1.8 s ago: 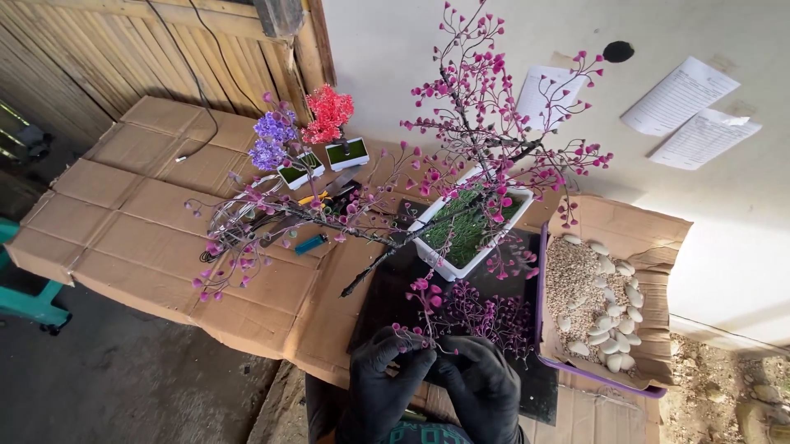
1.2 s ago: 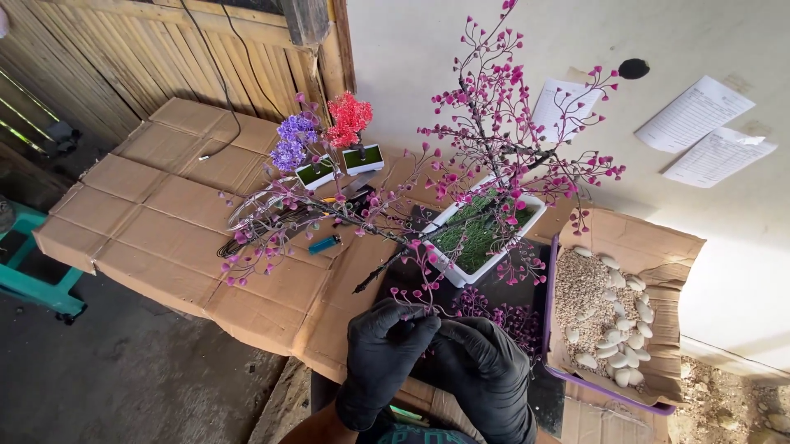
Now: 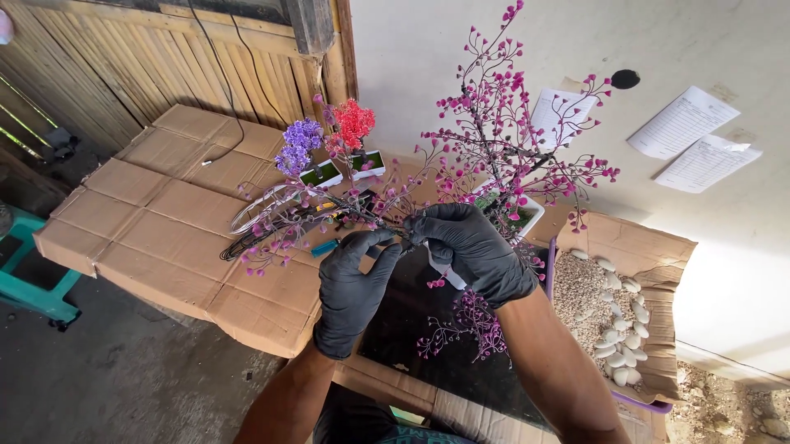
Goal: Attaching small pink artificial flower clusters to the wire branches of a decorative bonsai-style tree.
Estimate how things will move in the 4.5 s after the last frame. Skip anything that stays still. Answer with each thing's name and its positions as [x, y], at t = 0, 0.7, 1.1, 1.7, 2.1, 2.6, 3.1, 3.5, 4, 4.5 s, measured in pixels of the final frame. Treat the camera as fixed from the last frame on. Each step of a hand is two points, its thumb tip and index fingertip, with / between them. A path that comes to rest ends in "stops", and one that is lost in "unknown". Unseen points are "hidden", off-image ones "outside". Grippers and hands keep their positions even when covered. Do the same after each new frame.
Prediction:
left hand: [401, 246]/[390, 230] [405, 240]/[395, 228] [410, 243]/[396, 229] [402, 241]/[401, 233] [402, 244]/[397, 237] [402, 244]/[394, 233] [406, 245]/[391, 233] [398, 246]/[394, 236] [342, 300]/[343, 294] [433, 350]/[427, 319]
right hand: [415, 225]/[413, 223] [396, 214]/[397, 212] [392, 219]/[388, 215] [399, 219]/[391, 219] [396, 224]/[395, 224] [398, 226]/[393, 228] [405, 228]/[401, 223] [434, 269]/[440, 246] [453, 399]/[453, 381] [448, 359]/[455, 330]

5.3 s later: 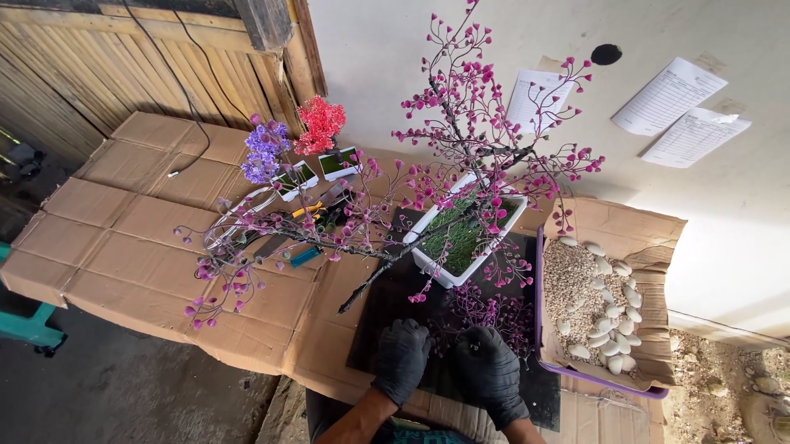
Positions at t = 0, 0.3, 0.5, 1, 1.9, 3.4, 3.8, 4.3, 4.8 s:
pink artificial flower sprig: [438, 335] [437, 325] [402, 299] [281, 294] [418, 352] [331, 353] [344, 387] [342, 385] [331, 374]
left hand: [429, 339]/[424, 338] [429, 325]/[424, 328] [397, 313]/[394, 305] [295, 305]/[287, 293] [407, 351]/[409, 341] [377, 314]/[378, 314] [350, 334]/[376, 314] [351, 331]/[369, 315] [353, 327]/[354, 311]
right hand: [465, 344]/[463, 340] [455, 338]/[456, 335] [447, 339]/[446, 333] [416, 346]/[415, 343] [435, 372]/[438, 358] [411, 327]/[411, 313] [398, 324]/[406, 311] [394, 319]/[399, 311] [386, 314]/[389, 311]

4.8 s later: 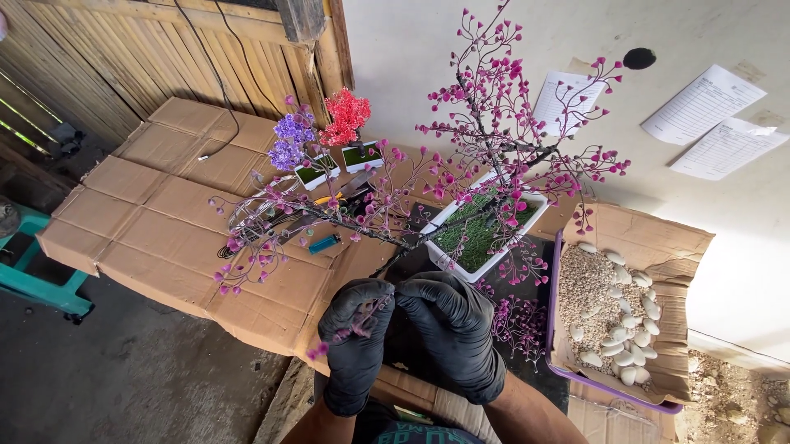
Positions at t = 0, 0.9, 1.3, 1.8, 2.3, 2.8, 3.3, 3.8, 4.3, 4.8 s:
pink artificial flower sprig: [352, 326] [346, 311] [354, 301] [352, 303] [349, 300] [351, 299] [344, 289] [347, 288] stops
left hand: [368, 308]/[369, 292] [371, 280]/[363, 265] [374, 273]/[369, 248] [374, 265]/[367, 245] [375, 264]/[367, 243] [379, 258]/[368, 240] [386, 258]/[372, 245] [380, 256]/[372, 246] [364, 261]/[358, 256] [367, 277]/[365, 245]
right hand: [402, 293]/[405, 290] [400, 260]/[406, 241] [389, 240]/[390, 229] [392, 237]/[392, 230] [392, 238]/[392, 231] [391, 236]/[391, 231] [392, 237]/[391, 230] [392, 240]/[392, 233] stops

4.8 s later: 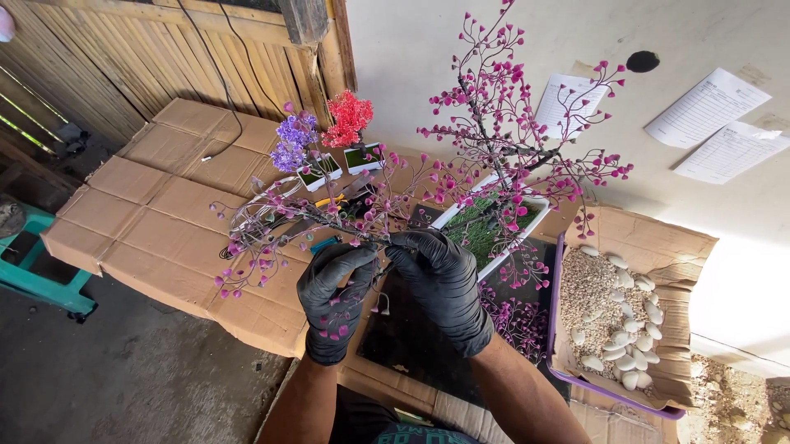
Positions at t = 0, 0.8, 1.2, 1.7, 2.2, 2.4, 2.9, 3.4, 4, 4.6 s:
pink artificial flower sprig: hidden hidden hidden hidden hidden hidden [543, 327] [590, 320] [564, 328] [493, 393]
left hand: [367, 280]/[365, 247] [371, 280]/[352, 259] [332, 303]/[331, 281] [347, 294]/[361, 294] [466, 343]/[465, 330] [473, 331]/[480, 322] [485, 330]/[500, 313] [520, 333]/[523, 323] [502, 324]/[503, 317] [459, 358]/[459, 360]
right hand: [391, 247]/[393, 238] [400, 253]/[406, 239] [482, 291]/[491, 285] [512, 391]/[513, 382] [491, 369]/[498, 367] [483, 344]/[492, 360] [517, 350]/[523, 351] [530, 326]/[529, 326] [503, 317]/[508, 320] [461, 356]/[459, 349]

